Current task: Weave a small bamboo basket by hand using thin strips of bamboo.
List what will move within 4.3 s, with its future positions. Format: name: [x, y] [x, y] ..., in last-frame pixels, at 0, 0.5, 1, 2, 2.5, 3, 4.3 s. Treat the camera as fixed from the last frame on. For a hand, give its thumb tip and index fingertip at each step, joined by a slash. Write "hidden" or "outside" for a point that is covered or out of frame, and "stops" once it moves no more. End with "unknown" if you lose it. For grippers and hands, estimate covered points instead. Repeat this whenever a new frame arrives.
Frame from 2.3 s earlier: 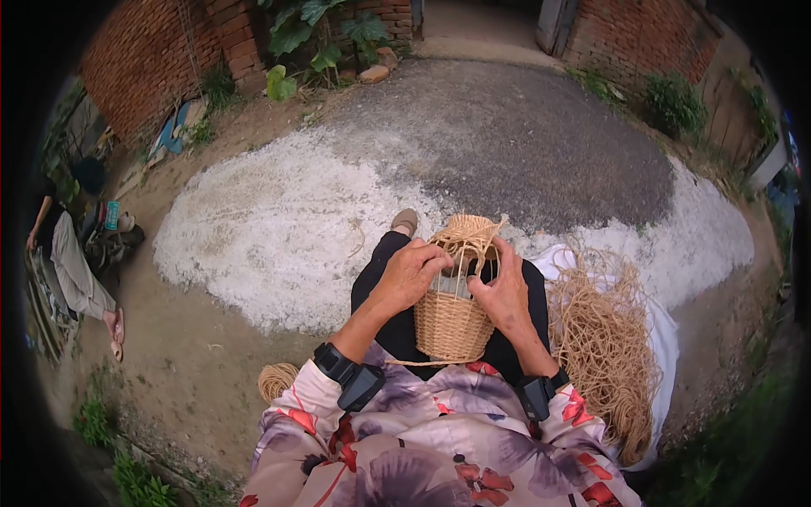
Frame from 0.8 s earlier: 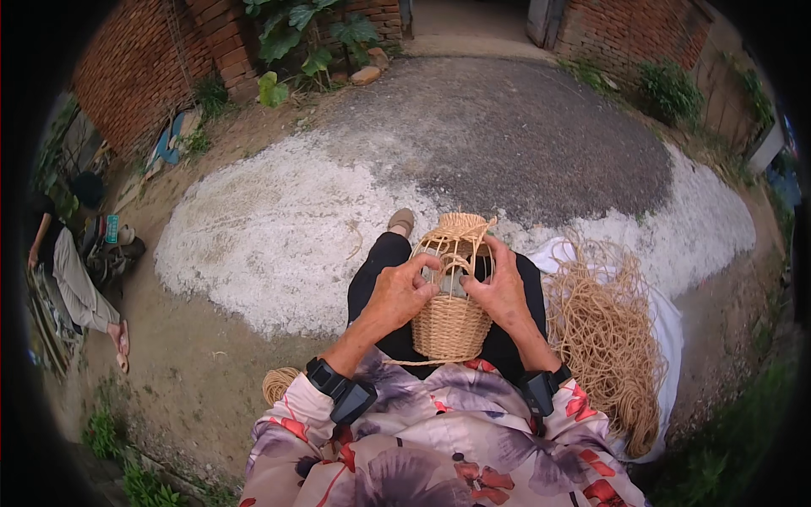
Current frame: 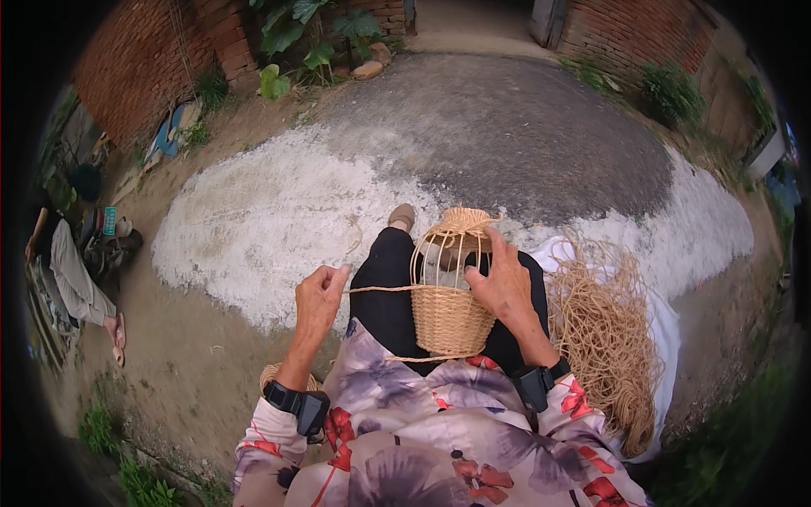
thin tan weaving strip: [367, 289] [370, 264] [370, 208] [442, 246] [382, 267] [478, 245] [413, 272]
left hand: [349, 271]/[337, 275] [410, 273]/[417, 278] [421, 268]/[416, 248] [426, 274]/[430, 282] [391, 273]/[398, 277] [451, 256]/[454, 248] [405, 274]/[405, 274]
right hand: [471, 273]/[492, 229] [489, 275]/[503, 237] [489, 278]/[503, 237] [478, 268]/[500, 241] [481, 271]/[501, 236] [481, 274]/[498, 239] [497, 279]/[507, 241]

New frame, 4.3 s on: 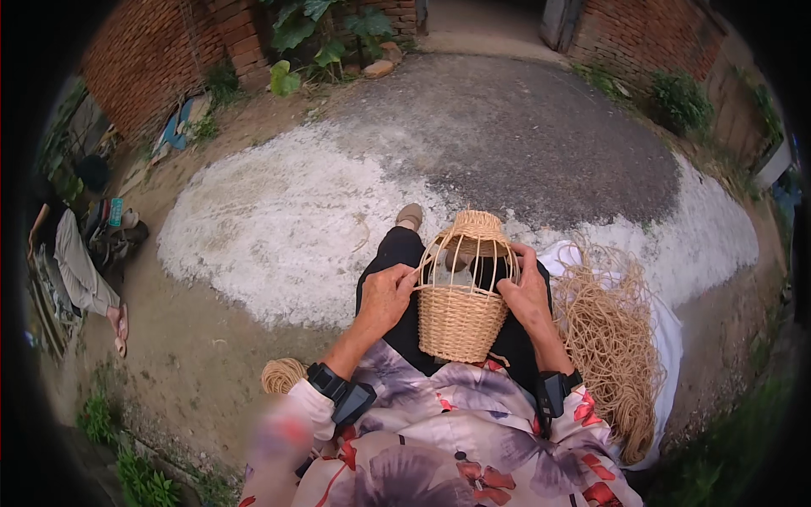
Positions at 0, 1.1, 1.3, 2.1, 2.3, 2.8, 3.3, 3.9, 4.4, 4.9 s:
small woven basket: [464, 292] [464, 290] [467, 293] [503, 243] [499, 265] [484, 279] [485, 280] [469, 288] [461, 288] [460, 290]
thin tan weaving strip: [424, 273] [472, 258] [479, 259] [444, 241] [444, 241] [444, 241] [441, 273] [465, 251] [482, 232] [452, 264]
left hand: [413, 273]/[413, 273] [452, 269]/[458, 253] [452, 280]/[460, 266] [443, 336]/[459, 318] [433, 303]/[431, 268] [426, 302]/[427, 312] [430, 290]/[430, 298] [449, 281]/[447, 275] [439, 276]/[429, 259] [409, 284]/[415, 285]
right hand: [505, 282]/[517, 245] [517, 274]/[526, 248] [498, 276]/[508, 249] [540, 241]/[560, 212] [542, 253]/[559, 230] [519, 271]/[535, 252] [519, 277]/[532, 262] [497, 283]/[509, 269] [484, 271]/[506, 246] [483, 277]/[506, 241]

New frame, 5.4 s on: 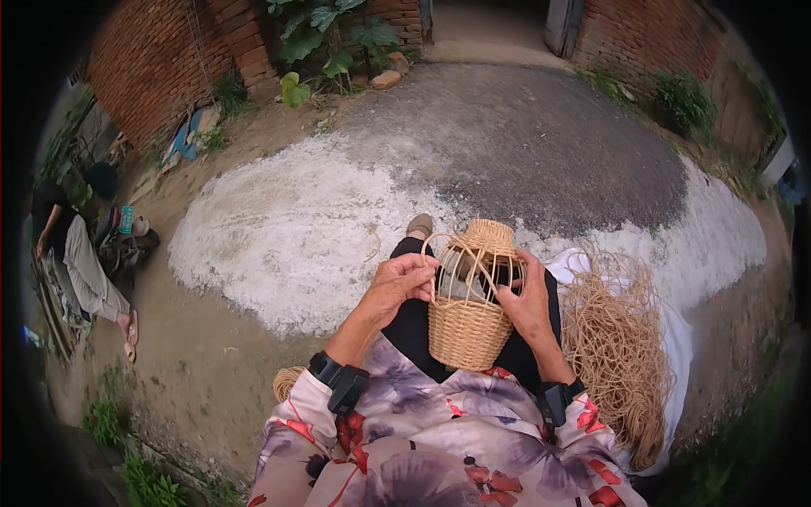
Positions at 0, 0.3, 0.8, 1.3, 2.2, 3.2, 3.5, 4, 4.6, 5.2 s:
small woven basket: [473, 298] [473, 299] [469, 298] [471, 300] [473, 302] [474, 302] [475, 302] [476, 303] [484, 301] [482, 313]
thin tan weaving strip: [433, 240] [461, 255] [438, 274] [441, 256] [475, 274] [451, 259] [446, 262] [413, 287] [408, 291] [420, 272]
left hand: [429, 267]/[437, 264] [452, 273]/[454, 263] [402, 283]/[401, 281] [424, 271]/[426, 274] [433, 287]/[437, 268] [442, 274]/[445, 267] [432, 278]/[434, 261] [410, 277]/[403, 258] [423, 283]/[429, 269] [436, 298]/[430, 254]
right hand: [502, 289]/[519, 250] [501, 291]/[516, 253] [504, 288]/[513, 254] [510, 290]/[515, 255] [504, 282]/[518, 253] [516, 288]/[518, 267] [516, 285]/[519, 267] [527, 286]/[527, 272] [534, 288]/[535, 278] [534, 307]/[536, 300]

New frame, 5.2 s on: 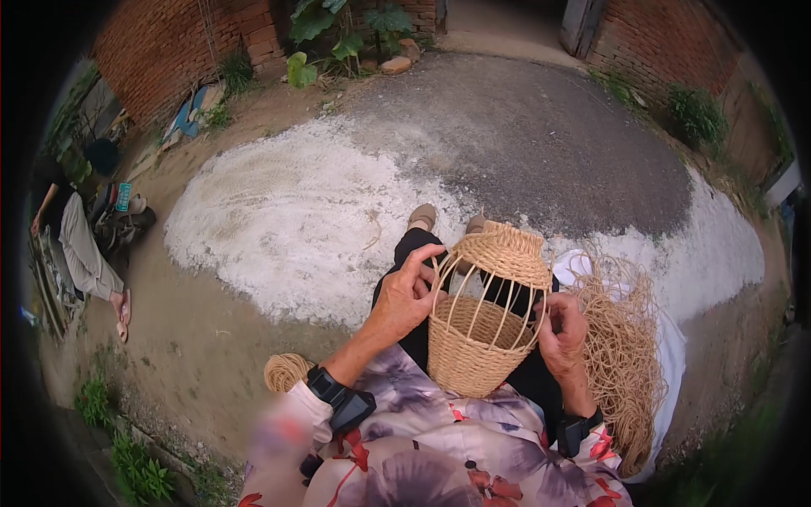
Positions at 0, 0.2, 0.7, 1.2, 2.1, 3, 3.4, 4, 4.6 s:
small woven basket: [488, 313] [477, 309] [486, 311] [485, 289] [475, 295] stops
thin tan weaving strip: [437, 273] [425, 279] [433, 292] [492, 285] [481, 270] [459, 271] [457, 271] [446, 276] [485, 289]
left hand: [442, 294]/[438, 248] [431, 298]/[414, 250] [420, 299]/[423, 271] [493, 321]/[506, 302] [458, 268]/[465, 250] [453, 259]/[455, 246] [444, 263]/[458, 236] [436, 272]/[441, 260] [477, 292]/[481, 276]
right hand: [541, 311]/[544, 303] [532, 316]/[536, 306] [539, 308]/[544, 298] [519, 274]/[517, 263] [499, 295]/[494, 280] [470, 311]/[469, 281] [469, 302]/[470, 290] [482, 281]/[479, 267] [509, 277]/[512, 268]

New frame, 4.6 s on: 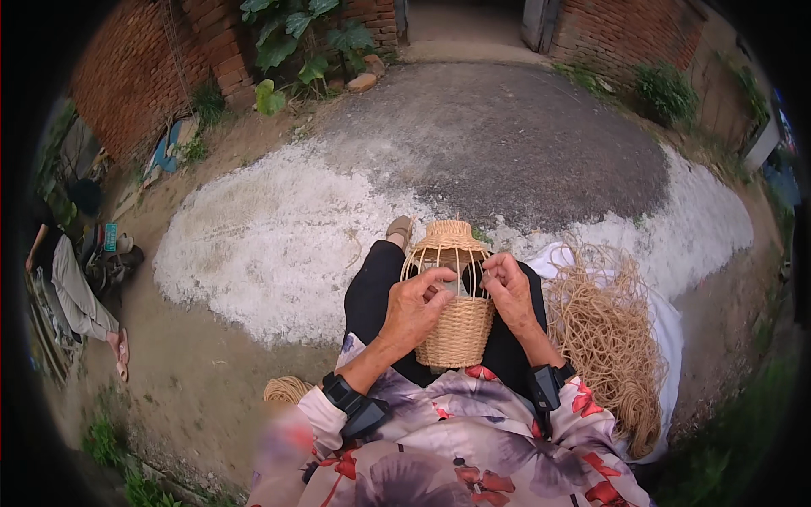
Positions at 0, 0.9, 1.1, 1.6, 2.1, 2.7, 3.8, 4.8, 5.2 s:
thin tan weaving strip: [459, 292] [446, 287] [445, 287] [428, 288] [422, 301] [415, 316] [423, 319] [445, 350] [453, 361]
left hand: [451, 295]/[454, 279] [435, 302]/[434, 280] [436, 300]/[434, 277] [408, 284]/[407, 271] [390, 294]/[387, 278] [401, 315]/[404, 302] [418, 329]/[413, 322] [450, 382]/[455, 379] [433, 303]/[438, 289]
right hand: [484, 277]/[485, 268] [460, 296]/[463, 293] [460, 296]/[461, 293] [459, 298]/[461, 294] [460, 312]/[466, 307] [464, 343]/[467, 334] [485, 272]/[490, 248] [462, 308]/[455, 294] [457, 344]/[445, 327]

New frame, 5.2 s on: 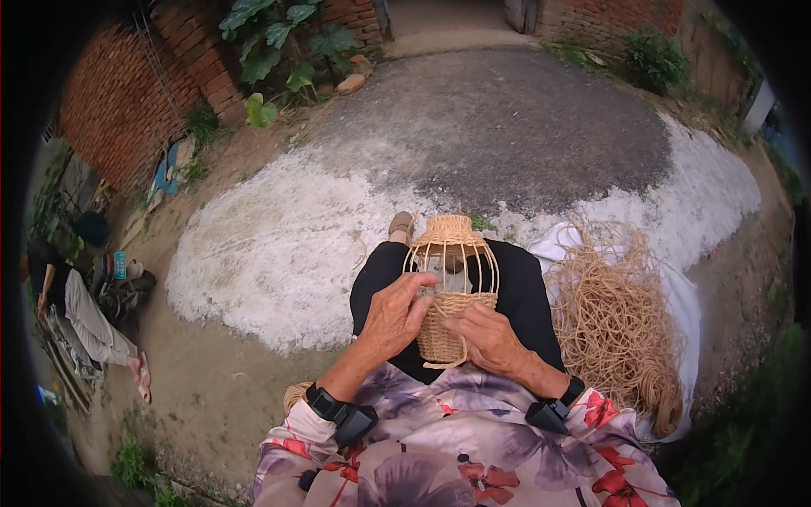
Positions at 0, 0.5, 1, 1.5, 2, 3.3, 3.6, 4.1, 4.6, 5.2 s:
thin tan weaving strip: [459, 355] [509, 286] [457, 283] [461, 282] [457, 292] [469, 291] [468, 291] [470, 291] [477, 290] [459, 293]
left hand: [432, 298]/[436, 283] [446, 293]/[446, 286] [452, 301]/[450, 291] [448, 291]/[446, 285] [447, 290]/[443, 285] [420, 292]/[425, 288] [415, 290]/[420, 287] [418, 293]/[425, 290] [451, 305]/[465, 290] [424, 291]/[426, 285]
right hand: [462, 337]/[447, 321] [479, 305]/[477, 299] [457, 278]/[462, 271] [472, 287]/[478, 278] [458, 309]/[469, 298] [490, 299]/[494, 303] [493, 296]/[497, 298] [498, 296]/[501, 300] [495, 298]/[495, 285] [477, 303]/[486, 296]

